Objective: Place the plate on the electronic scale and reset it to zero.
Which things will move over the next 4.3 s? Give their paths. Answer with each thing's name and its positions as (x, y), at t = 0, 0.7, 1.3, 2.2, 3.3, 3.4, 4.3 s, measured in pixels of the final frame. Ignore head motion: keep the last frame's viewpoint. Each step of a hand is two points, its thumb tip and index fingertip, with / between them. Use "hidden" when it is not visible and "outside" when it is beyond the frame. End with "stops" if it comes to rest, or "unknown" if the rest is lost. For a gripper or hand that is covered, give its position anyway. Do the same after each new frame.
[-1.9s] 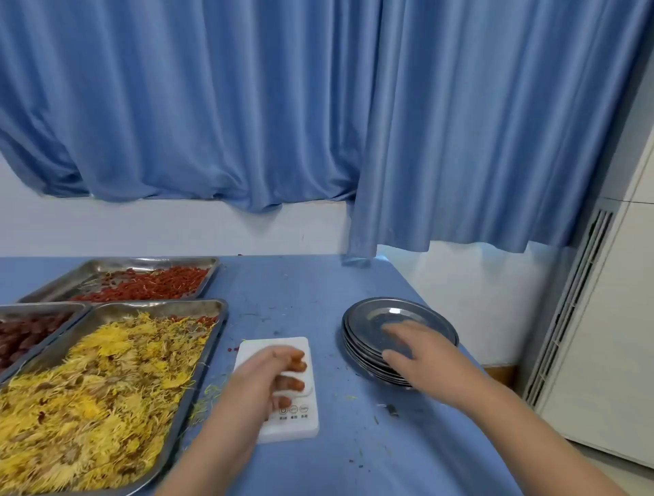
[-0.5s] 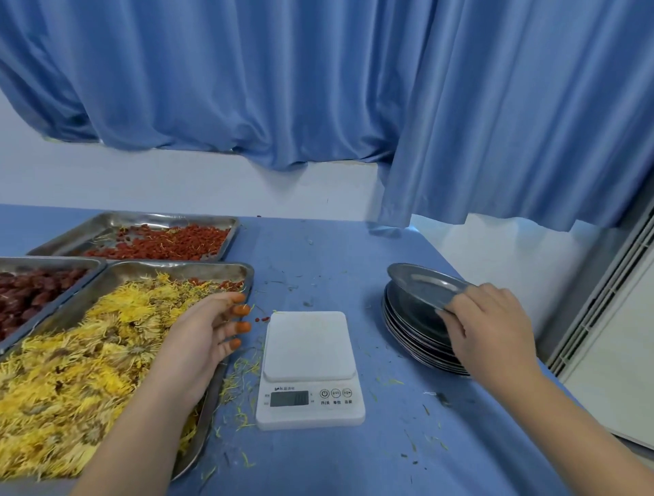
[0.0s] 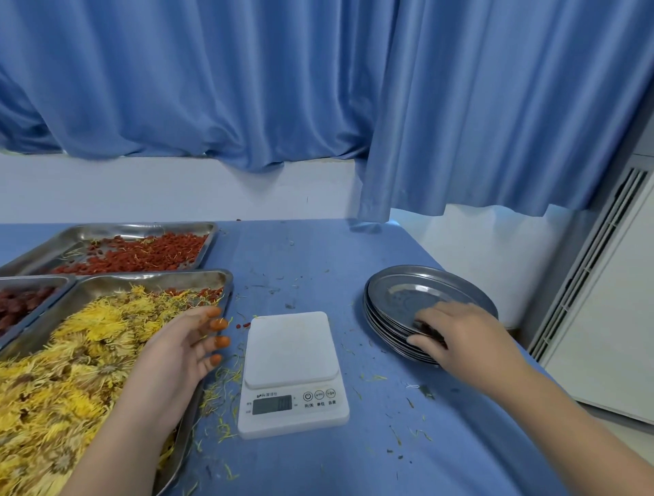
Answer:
small round steel plate: (421, 302) (423, 292) (399, 287) (296, 332) stops
left hand: (205, 314)/(222, 308) (202, 314)/(221, 307) (203, 316)/(222, 308) (191, 317)/(206, 306) (196, 310)/(206, 305) (193, 311)/(203, 304) (203, 313)/(214, 307)
right hand: (413, 340)/(426, 331) (435, 328)/(441, 328) (422, 305)/(424, 313) (325, 369)/(315, 370) (321, 410)/(334, 405) (319, 410)/(339, 415) (310, 413)/(340, 396)

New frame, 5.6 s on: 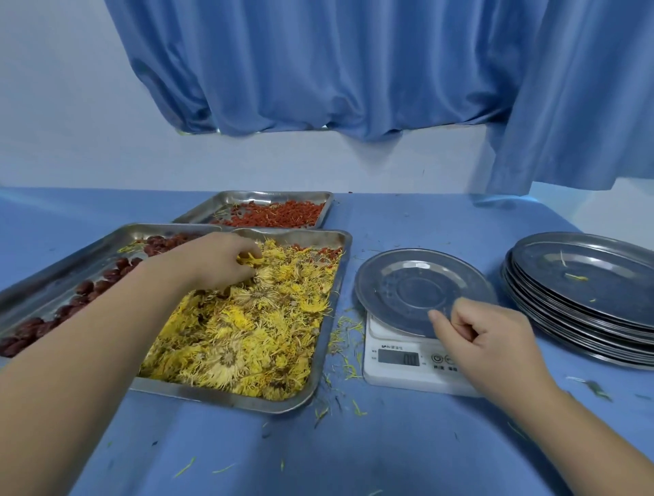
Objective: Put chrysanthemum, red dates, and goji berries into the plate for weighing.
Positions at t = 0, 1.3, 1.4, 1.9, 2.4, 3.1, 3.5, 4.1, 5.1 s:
yellow dried chrysanthemum flower: (248, 260) (417, 289) stops
dried red date: hidden hidden hidden hidden hidden (194, 234) (348, 256) (390, 275) (390, 275)
left hand: (254, 269)/(261, 254) (429, 269)/(423, 270) (421, 256)/(416, 261) (307, 231)/(314, 236) (156, 264)/(180, 257) (194, 225)/(210, 213) (349, 250)/(368, 243) (402, 234)/(407, 229) (304, 224)/(305, 225)
right hand: (432, 316)/(477, 340) (451, 299)/(500, 321) (451, 299)/(501, 322) (364, 303)/(380, 319) (323, 334)/(328, 328) (348, 312)/(348, 317) (438, 275)/(432, 276) (417, 245)/(412, 247) (386, 224)/(388, 231)

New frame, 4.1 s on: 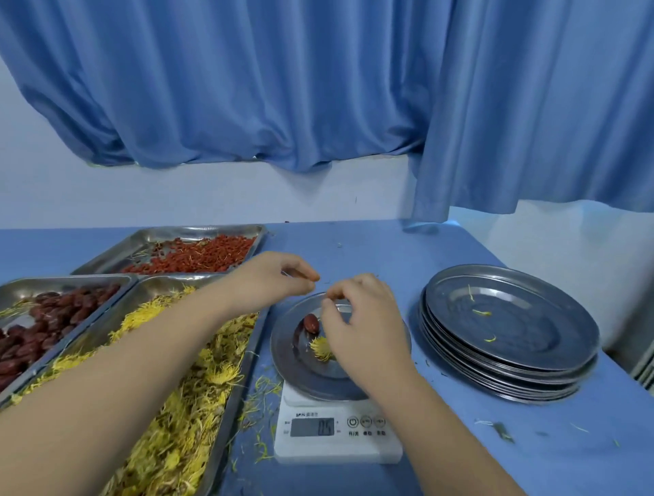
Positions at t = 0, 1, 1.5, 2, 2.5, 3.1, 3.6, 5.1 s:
pinch of red goji berries: hidden hidden hidden hidden (220, 253) (337, 281) (344, 317) (344, 317)
left hand: (315, 284)/(321, 279) (229, 265)/(232, 266) (221, 269)/(235, 274) (223, 266)/(225, 266) (225, 247)/(225, 244) (332, 286)/(337, 272) (342, 287)/(347, 291) (232, 248)/(236, 241)
right hand: (326, 300)/(322, 302) (301, 273)/(305, 279) (306, 265)/(310, 277) (312, 265)/(315, 277) (318, 259)/(322, 271) (359, 209)/(359, 223) (359, 220)/(363, 236) (345, 253)/(353, 269)

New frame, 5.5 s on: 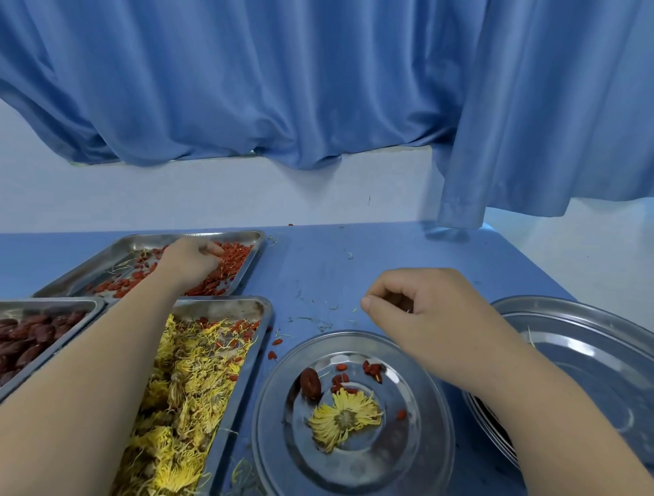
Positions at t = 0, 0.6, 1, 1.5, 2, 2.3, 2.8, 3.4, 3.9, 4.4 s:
left hand: (214, 260)/(223, 253) (209, 248)/(216, 257) (207, 239)/(216, 254) (244, 252)/(259, 260) (286, 296)/(288, 273) (196, 260)/(200, 237) (199, 271)/(210, 254) (210, 267)/(204, 260) (202, 262)/(207, 258) (201, 259)/(203, 268)
right hand: (364, 295)/(371, 319) (360, 306)/(368, 326) (362, 304)/(368, 325) (355, 324)/(358, 339) (387, 363)/(382, 378) (341, 306)/(341, 324) (363, 298)/(367, 320) (367, 298)/(371, 322) stops

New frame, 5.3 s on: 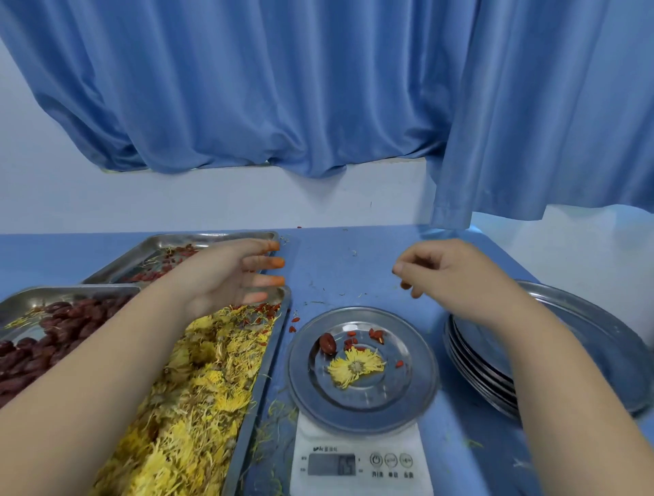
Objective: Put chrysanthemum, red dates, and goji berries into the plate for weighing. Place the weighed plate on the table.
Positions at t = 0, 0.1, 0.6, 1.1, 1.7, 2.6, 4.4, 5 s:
small round steel plate: (363, 368) (363, 368) (363, 368) (362, 364) (337, 296) (325, 253) hidden hidden
yellow dried chrysanthemum flower: (356, 366) (356, 366) (356, 366) (356, 366) (325, 299) (314, 253) hidden hidden
dried red date: (327, 345) (327, 345) (327, 345) (327, 345) (291, 290) (302, 249) hidden hidden
pinch of red goji berries: (362, 339) (362, 339) (362, 339) (362, 339) (322, 282) (319, 248) hidden hidden
left hand: (269, 245)/(280, 248) (278, 252)/(291, 252) (303, 291)/(311, 283) (305, 293)/(309, 290) (234, 245)/(256, 244) (160, 235)/(207, 225) (168, 243)/(217, 229) (174, 241)/(202, 234)
right hand: (395, 266)/(396, 279) (393, 271)/(392, 280) (430, 373)/(433, 387) (433, 382)/(441, 384) (388, 300)/(391, 295) (336, 259)/(336, 252) unknown

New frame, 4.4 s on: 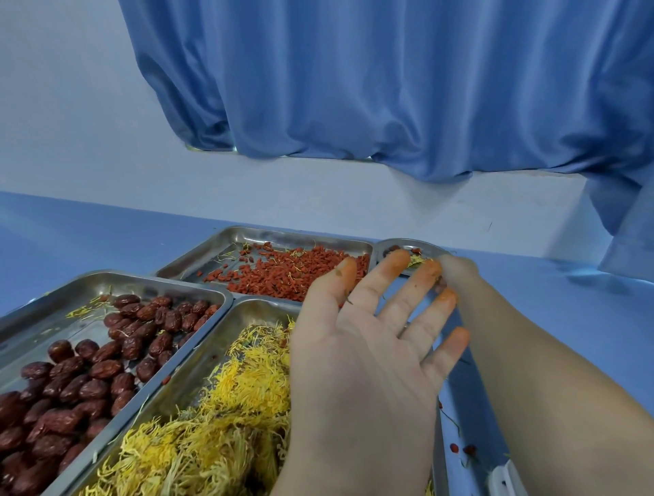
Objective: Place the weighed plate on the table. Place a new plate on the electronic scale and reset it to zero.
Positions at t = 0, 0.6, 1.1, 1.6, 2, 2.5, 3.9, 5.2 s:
left hand: (355, 266)/(430, 251) (340, 257)/(420, 259) (459, 263)/(525, 254) unknown

